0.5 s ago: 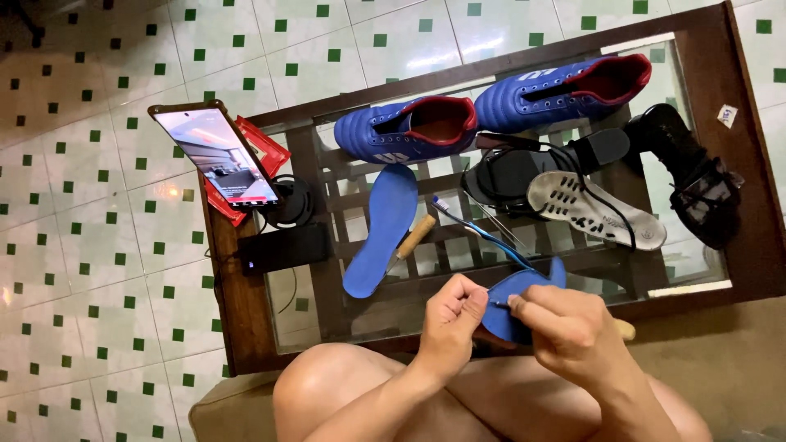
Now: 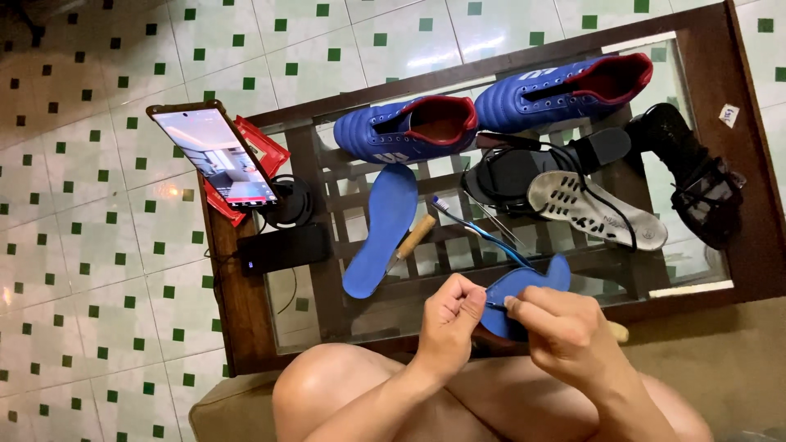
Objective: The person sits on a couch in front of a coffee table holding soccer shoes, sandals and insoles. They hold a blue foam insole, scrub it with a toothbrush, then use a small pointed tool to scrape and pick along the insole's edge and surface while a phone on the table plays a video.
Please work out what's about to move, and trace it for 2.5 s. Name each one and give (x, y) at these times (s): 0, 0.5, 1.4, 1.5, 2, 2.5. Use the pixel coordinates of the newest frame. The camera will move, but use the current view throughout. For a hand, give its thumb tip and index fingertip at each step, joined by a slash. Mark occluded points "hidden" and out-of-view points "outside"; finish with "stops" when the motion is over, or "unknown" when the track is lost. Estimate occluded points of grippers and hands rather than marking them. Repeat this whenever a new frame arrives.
blue foam insole: (518, 291) (522, 283) (528, 279) (527, 277) (523, 272) (526, 268)
pointed tool with wooden handle: (618, 331) (613, 335) (645, 365) (641, 364) (625, 354) (621, 352)
right hand: (533, 320)/(510, 310) (533, 312)/(512, 297) (530, 328)/(520, 316) (527, 325)/(517, 314) (522, 325)/(511, 316) (515, 318)/(509, 309)

